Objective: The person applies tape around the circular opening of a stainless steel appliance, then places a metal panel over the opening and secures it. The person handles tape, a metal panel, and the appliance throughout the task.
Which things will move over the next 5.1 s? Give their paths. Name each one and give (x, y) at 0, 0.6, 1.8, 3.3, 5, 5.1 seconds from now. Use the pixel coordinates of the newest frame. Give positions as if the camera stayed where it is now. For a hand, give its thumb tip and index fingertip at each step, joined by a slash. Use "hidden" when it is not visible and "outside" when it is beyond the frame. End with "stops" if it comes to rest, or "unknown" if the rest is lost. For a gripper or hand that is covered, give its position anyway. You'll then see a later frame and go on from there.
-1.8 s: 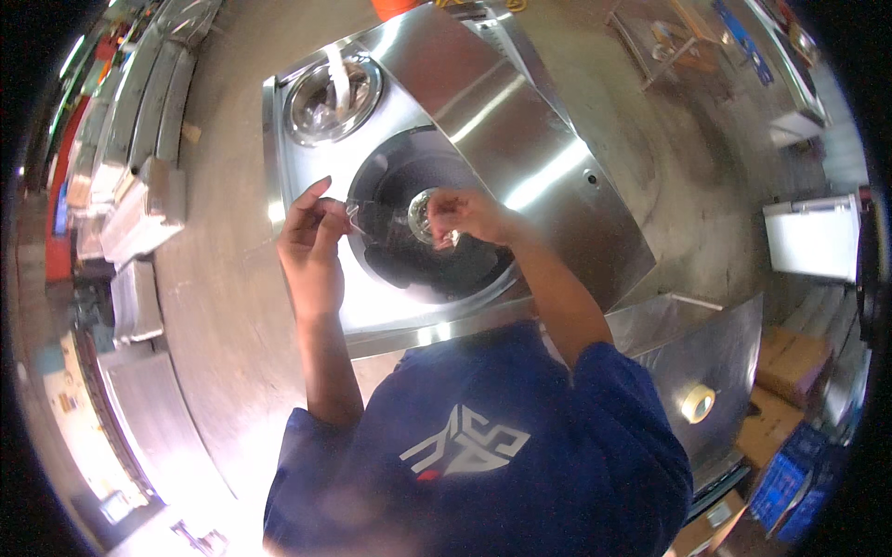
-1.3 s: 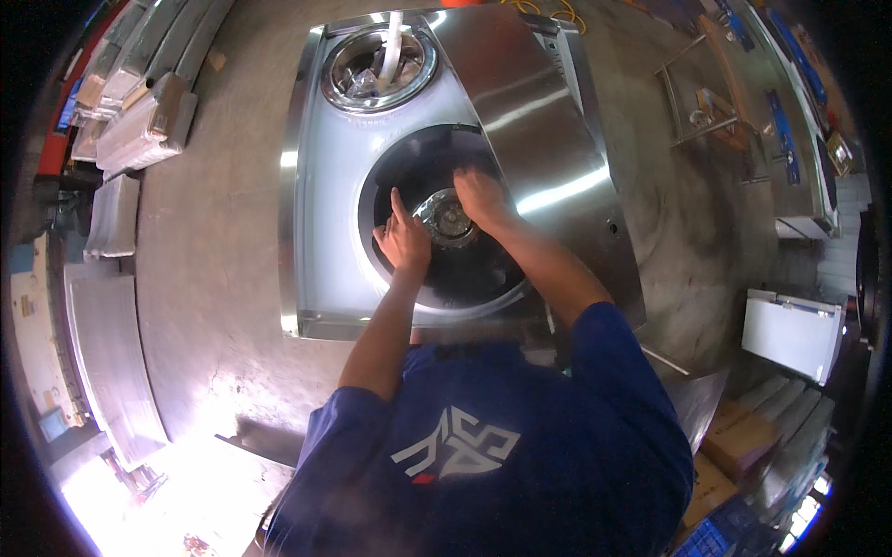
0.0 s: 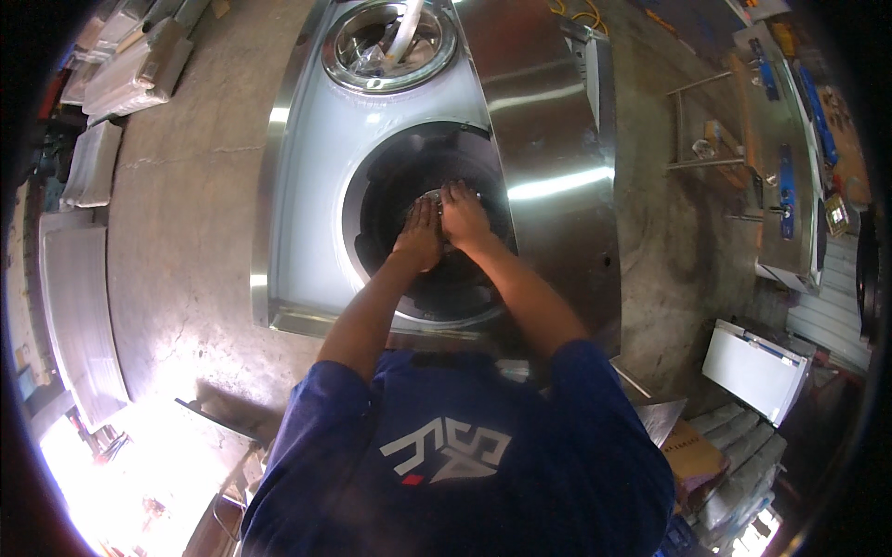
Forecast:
orange and blue tape dispenser: hidden hidden hidden (513, 460) (578, 304) (577, 302)
clear tape strip: (436, 202) (438, 203) (444, 219) (444, 219) hidden hidden
left hand: (433, 236)/(432, 202) (429, 239)/(423, 201) (426, 248)/(418, 214) (423, 237)/(418, 202) (460, 347)/(463, 336) (455, 342)/(458, 331)
right hand: (444, 209)/(448, 187) (438, 221)/(455, 191) (427, 281)/(451, 284) (506, 445)/(522, 457) (552, 313)/(566, 321) (552, 313)/(567, 321)

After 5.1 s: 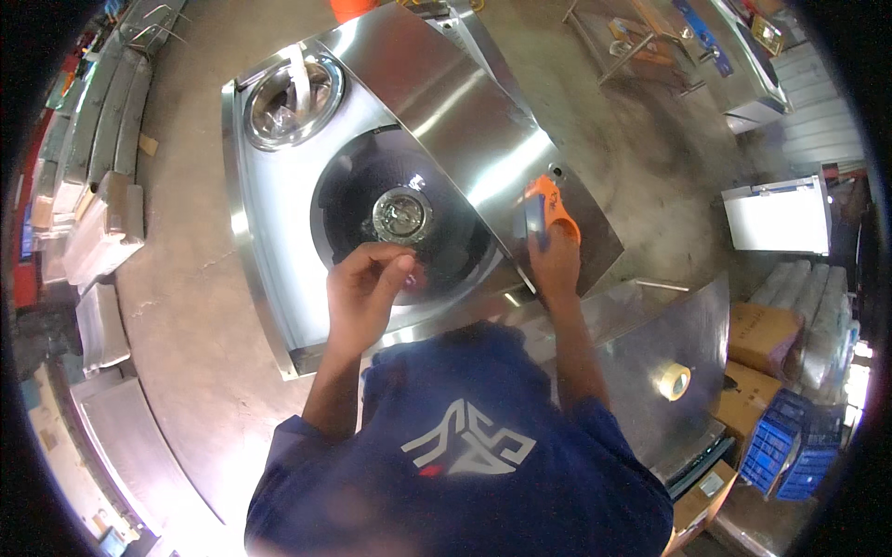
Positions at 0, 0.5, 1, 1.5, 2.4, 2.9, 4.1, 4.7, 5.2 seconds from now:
orange and blue tape dispenser: (548, 213) (548, 214) (548, 214) (548, 214) (548, 214) (561, 215) (458, 236) (470, 240) (548, 202)
clear tape strip: (413, 278) (391, 228) (400, 222) (408, 224) (401, 220) hidden hidden hidden hidden
clear tape strip: hidden hidden hidden hidden hidden hidden (393, 198) (362, 183) (342, 259)
left hand: (408, 262)/(410, 255) (374, 195)/(380, 197) (382, 219)/(375, 214) (395, 240)/(387, 226) (397, 250)/(382, 228) (374, 250)/(373, 227) (372, 174)/(385, 174) (290, 162)/(307, 164) (247, 222)/(270, 211)
right hand: (527, 232)/(547, 234) (418, 233)/(413, 230) (421, 226)/(428, 221) (428, 218)/(430, 218) (410, 237)/(417, 231) (541, 214)/(567, 207) (465, 263)/(485, 228) (474, 254)/(491, 236) (531, 212)/(550, 211)

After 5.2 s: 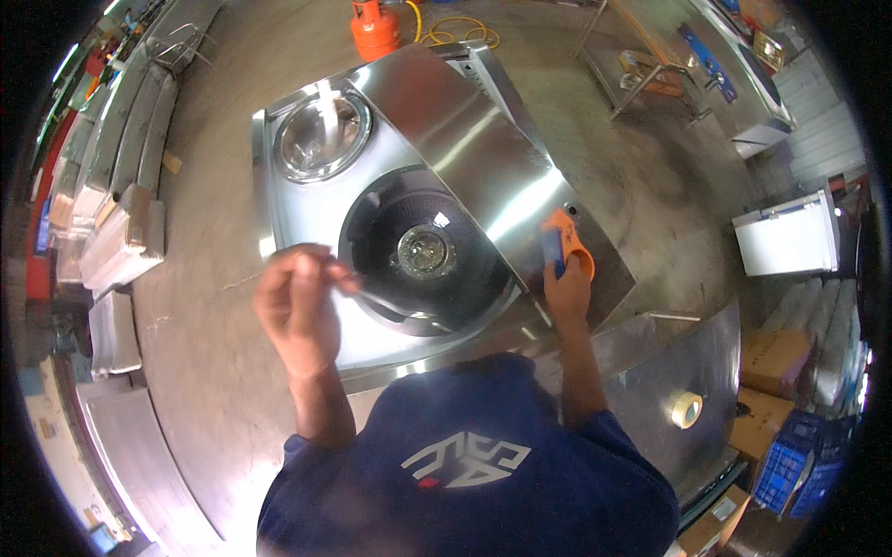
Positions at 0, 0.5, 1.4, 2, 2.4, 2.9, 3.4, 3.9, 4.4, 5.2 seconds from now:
long stainless steel panel: (493, 181) (493, 181) (493, 181) (493, 181) (493, 181) (493, 181) (493, 181) (493, 181) (493, 181) (485, 197)
orange and blue tape dispenser: (564, 246) (563, 256) (563, 256) (563, 256) (563, 256) (563, 256) (563, 256) (555, 246) (637, 423) hidden
clear tape strip: (390, 304) (415, 229) (420, 243) (427, 245) (422, 245) (427, 246) hidden hidden hidden hidden
left hand: (297, 264)/(319, 255) (360, 200)/(369, 197) (389, 239)/(397, 214) (409, 268)/(415, 232) (413, 283)/(408, 244) (413, 284)/(407, 257) (469, 268)/(457, 258) (497, 284)/(482, 271) (524, 319)/(513, 327) (531, 298)/(523, 304)
right hand: (549, 257)/(566, 255) (452, 259)/(447, 263) (438, 243)/(447, 244) (441, 253)/(451, 235) (427, 273)/(439, 244) (418, 274)/(429, 252) (640, 256)/(648, 257) (553, 269)/(563, 263) (628, 421)/(634, 425) (617, 248)/(623, 246)

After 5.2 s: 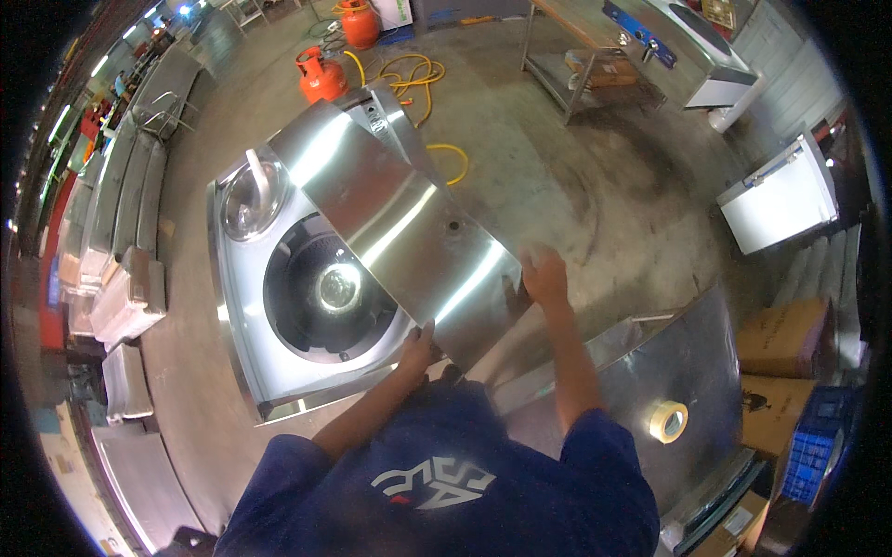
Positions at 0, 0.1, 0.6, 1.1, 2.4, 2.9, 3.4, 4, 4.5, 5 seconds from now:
long stainless steel panel: (396, 228) (392, 227) (404, 225) (409, 208) (249, 268) (249, 250) (245, 336) (254, 319) (273, 286) (282, 293)
left hand: (432, 319)/(434, 327) (435, 318)/(432, 322) (420, 333)/(418, 326) (408, 315)/(404, 319) (210, 380)/(221, 386) (164, 366)/(170, 358) (138, 304)/(146, 291) (201, 220)/(203, 213) (245, 191)/(256, 184) (253, 192)/(268, 182)
right hand: (523, 253)/(536, 250) (504, 250)/(518, 254) (503, 285)/(518, 292) (483, 281)/(506, 282) (263, 383)/(298, 381) (237, 330)/(244, 320) (223, 376)/(234, 362) (198, 315)/(211, 315) (215, 272)/(231, 274) (233, 280)/(237, 281)

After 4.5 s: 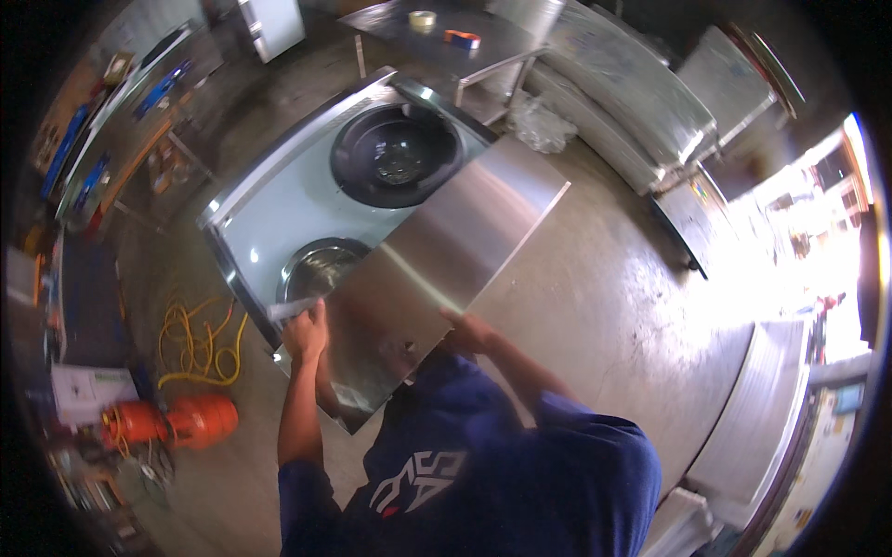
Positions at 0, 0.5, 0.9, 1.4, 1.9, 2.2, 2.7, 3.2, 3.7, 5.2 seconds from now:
long stainless steel panel: (425, 272) (431, 263) (429, 264) (432, 261) (427, 263) (439, 262) (433, 261) (429, 275) (444, 264) (407, 60)
left hand: (321, 302)/(311, 314) (320, 303)/(306, 299) (313, 300)/(304, 310) (323, 305)/(313, 302) (324, 301)/(310, 302) (312, 318)/(294, 313) (299, 380)/(312, 386) (327, 418)/(333, 419) (313, 395)/(321, 409) (590, 184)/(582, 216)
right hand: (441, 313)/(437, 320) (438, 289)/(443, 321) (442, 288)/(448, 317) (447, 284)/(453, 314) (444, 284)/(454, 312) (437, 291)/(443, 322) (497, 267)/(488, 288) (512, 233)/(509, 235) (542, 200)/(524, 212) (362, 6)/(348, 18)

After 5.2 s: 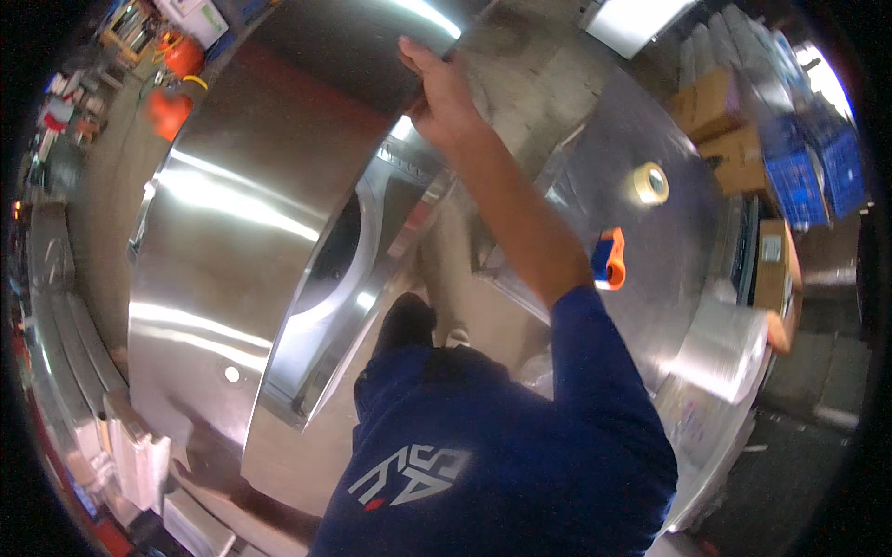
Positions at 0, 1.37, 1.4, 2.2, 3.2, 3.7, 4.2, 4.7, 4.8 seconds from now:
long stainless steel panel: (258, 209) (315, 122) (313, 120) (297, 123) (295, 130) (286, 147) (285, 142) (246, 122) (234, 110)
left hand: (179, 453)/(176, 440) (469, 203)/(468, 211) (468, 190)/(467, 196) (429, 177)/(444, 202) (428, 193)/(432, 207) (411, 235)/(415, 255) (407, 211)/(418, 239) (284, 103)/(290, 110) (269, 85)/(271, 91)
right hand: (407, 40)/(411, 40) (263, 55)/(269, 74) (259, 56)/(266, 75) (263, 88)/(270, 82) (275, 86)/(275, 79) (278, 98)/(273, 93) (320, 81)/(318, 85) (292, 10)/(299, 15) outside

